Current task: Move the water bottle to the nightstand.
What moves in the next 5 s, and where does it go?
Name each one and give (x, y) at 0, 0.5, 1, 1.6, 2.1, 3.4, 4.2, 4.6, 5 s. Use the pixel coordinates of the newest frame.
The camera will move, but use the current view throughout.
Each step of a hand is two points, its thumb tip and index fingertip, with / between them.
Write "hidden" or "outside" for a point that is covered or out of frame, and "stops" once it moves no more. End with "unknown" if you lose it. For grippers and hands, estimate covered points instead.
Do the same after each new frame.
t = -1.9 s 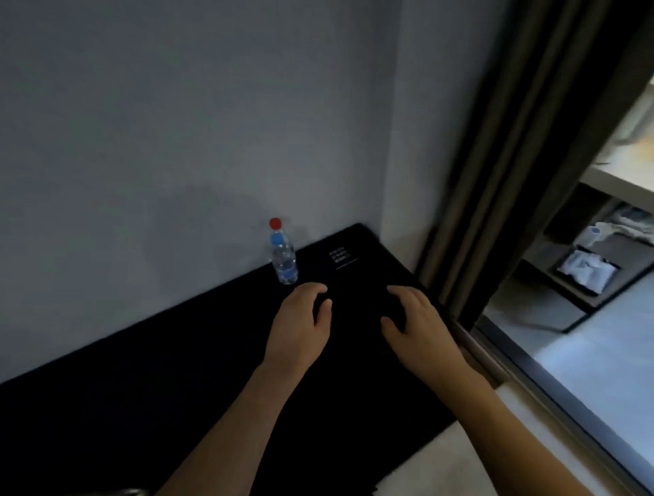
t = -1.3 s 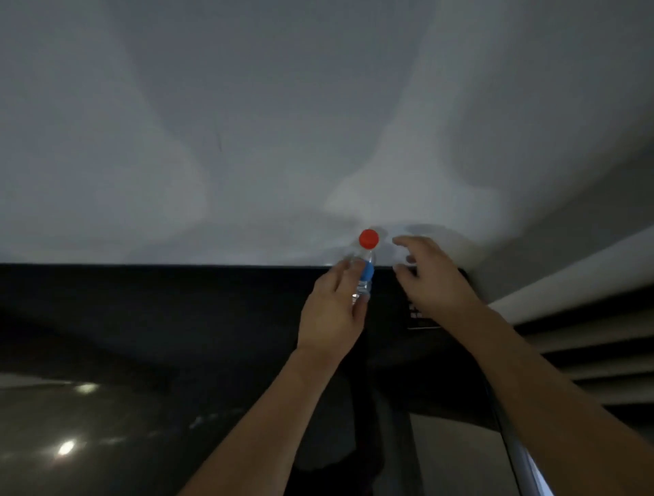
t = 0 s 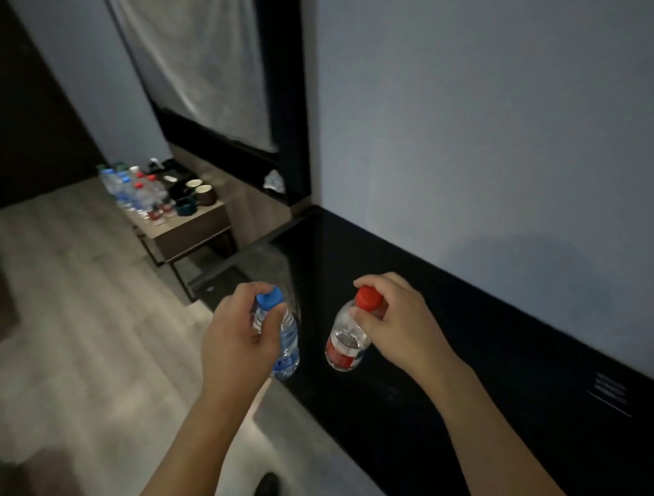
blue-capped water bottle: (281, 337) outside (20, 241) (3, 178) (68, 150) (97, 160) (148, 207) stops
red-capped water bottle: (350, 332) (126, 290) (107, 249) (88, 187) (112, 170) (164, 205) stops
left hand: (282, 308)/(272, 292) (17, 278)/(4, 265) (29, 227)/(20, 219) (16, 176)/(9, 164) (78, 150)/(78, 143) (96, 164)/(102, 160) (141, 205)/(152, 204) (134, 197)/(143, 191) (117, 169)/(122, 167)
right hand: (354, 310)/(349, 280) (117, 270)/(113, 247) (89, 231)/(90, 216) (78, 173)/(81, 165) (106, 156)/(110, 149) (153, 192)/(166, 190) (155, 207)/(168, 207) (149, 193)/(163, 192) (134, 172)/(147, 168)

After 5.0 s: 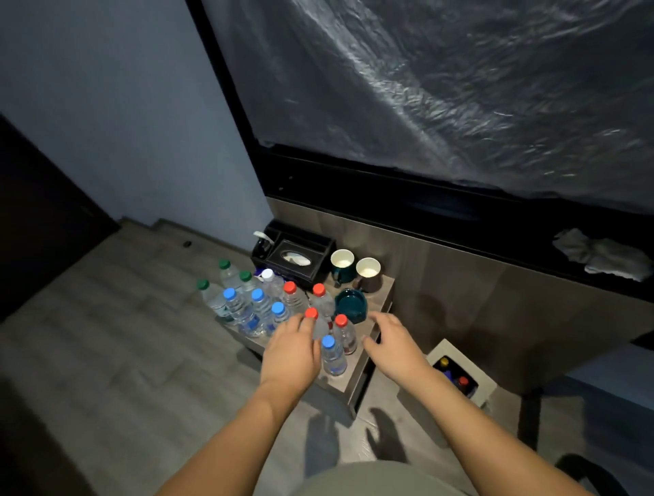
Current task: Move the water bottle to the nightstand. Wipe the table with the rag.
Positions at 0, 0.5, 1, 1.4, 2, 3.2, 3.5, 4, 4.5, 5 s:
light grey rag: (603, 255) (603, 255) (603, 255) (603, 255) (602, 264) hidden hidden hidden outside outside
left hand: (318, 336)/(313, 321) (331, 326)/(328, 310) (505, 344)/(504, 322) (582, 308)/(574, 281) (579, 285)/(579, 271) unknown
right hand: (363, 334)/(367, 310) (388, 331)/(394, 308) (597, 380)/(617, 356) outside (620, 296)/(623, 289) unknown

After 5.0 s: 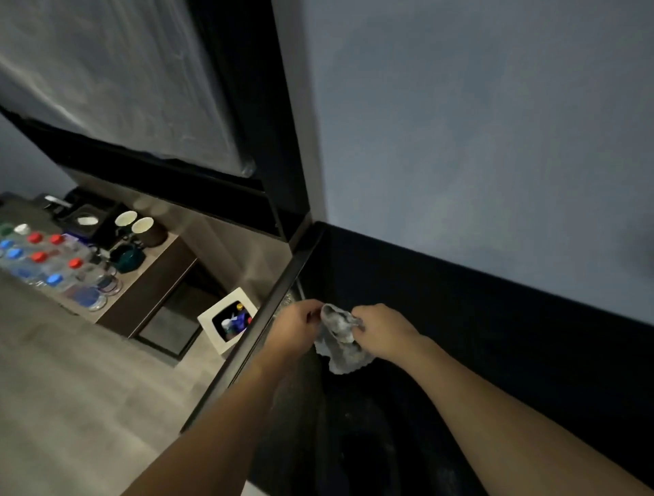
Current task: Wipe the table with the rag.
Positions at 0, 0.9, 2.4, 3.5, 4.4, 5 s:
light grey rag: (341, 340) (352, 246) (293, 335) (336, 268) (368, 278) (342, 319)
left hand: (324, 319)/(333, 313) (353, 240)/(340, 236) (304, 338)/(300, 314) (324, 259)/(318, 249) (372, 295)/(383, 281) (354, 335)/(358, 313)
right hand: (355, 326)/(361, 334) (361, 279)/(378, 260) (332, 328)/(347, 305) (379, 308)/(394, 290) (386, 309)/(402, 292) (380, 321)/(395, 301)

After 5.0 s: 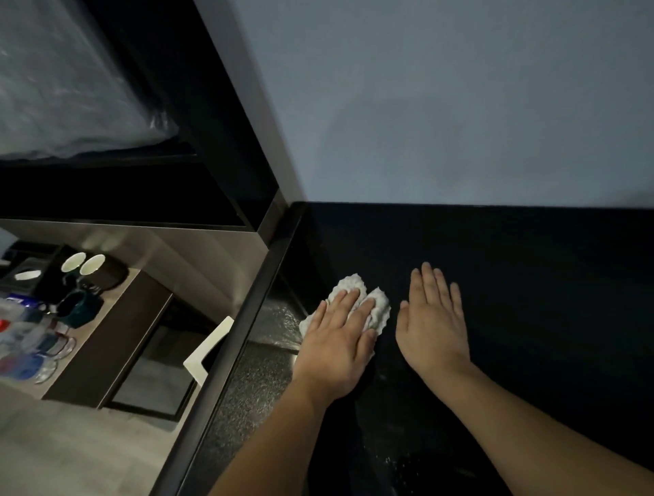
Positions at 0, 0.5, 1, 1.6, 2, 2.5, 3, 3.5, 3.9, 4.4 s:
light grey rag: (348, 308) (351, 372) outside (379, 243) (439, 237) (417, 324) outside (420, 461) (399, 297) (532, 239)
left hand: (371, 328)/(371, 296) (374, 393)/(378, 355) outside (399, 236)/(388, 227) (464, 237)/(462, 221) (445, 325)/(438, 296) outside/(430, 484) (424, 471)/(403, 416) (425, 299)/(402, 284) (569, 239)/(568, 219)
right hand: (405, 299)/(419, 266) (405, 336)/(411, 303) (452, 332)/(454, 309) (475, 321)/(490, 287) (476, 322)/(492, 286) (491, 320)/(494, 291) (502, 366)/(489, 339) (631, 349)/(626, 308) (619, 347)/(622, 303) (626, 348)/(629, 302)

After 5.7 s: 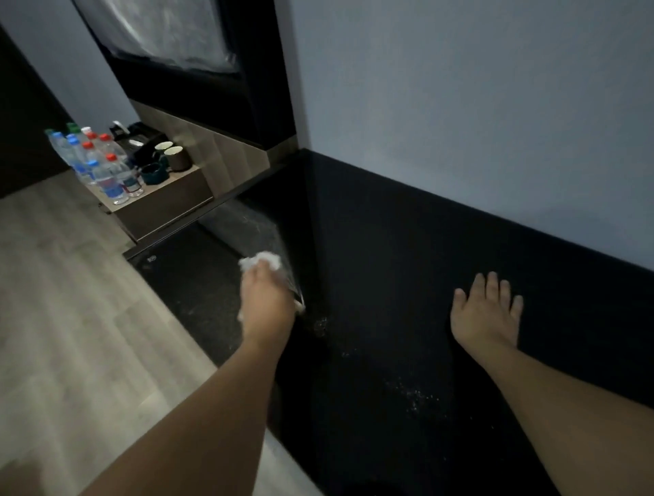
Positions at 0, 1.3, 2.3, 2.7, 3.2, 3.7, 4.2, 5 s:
light grey rag: (261, 276) (384, 263) (314, 325) (486, 234) (469, 251) (414, 335) (336, 412) (530, 247)
left hand: (277, 284)/(268, 268) (413, 262)/(402, 242) (352, 342)/(326, 315) (494, 233)/(481, 225) (496, 255)/(483, 234) (448, 339)/(427, 308) (369, 412)/(337, 374) (569, 257)/(562, 242)
right hand: (461, 288)/(482, 276) (458, 289)/(477, 270) (525, 324)/(551, 304) (523, 317)/(549, 294) (529, 319)/(555, 294) (526, 319)/(533, 301) (572, 361)/(575, 334) (591, 344)/(614, 314)

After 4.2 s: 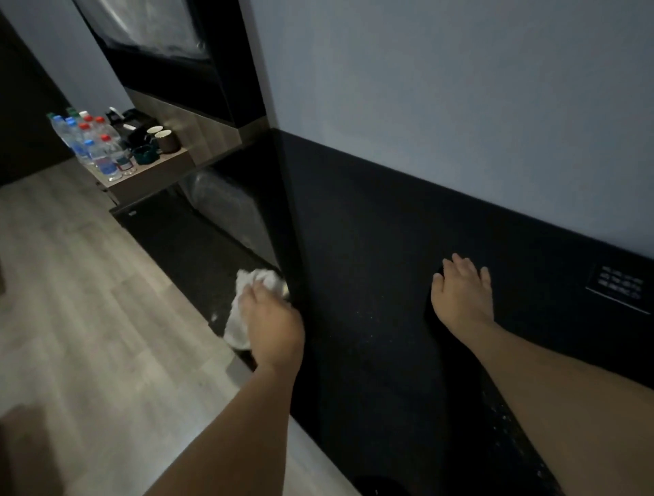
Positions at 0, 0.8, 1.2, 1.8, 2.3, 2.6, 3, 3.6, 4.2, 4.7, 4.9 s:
light grey rag: (254, 304) (438, 201) (416, 226) (301, 338) (309, 324) (397, 240) (474, 216) (416, 288) (327, 379) (473, 249) (517, 235)
left hand: (279, 304)/(259, 280) (464, 207)/(465, 197) (440, 230)/(439, 215) (335, 340)/(323, 311) (319, 337)/(322, 301) (401, 249)/(401, 231) (501, 226)/(496, 212) (440, 302)/(433, 273) (339, 396)/(352, 350) (476, 260)/(483, 234) (523, 248)/(520, 234)
right hand: (437, 272)/(448, 257) (458, 264)/(480, 242) (457, 268)/(475, 247) (425, 291)/(430, 270) (499, 311)/(521, 295) (514, 306)/(538, 286) (516, 305)/(546, 283) (509, 308)/(529, 289) (591, 380)/(621, 367) (611, 389)/(650, 370) (613, 387)/(653, 366)

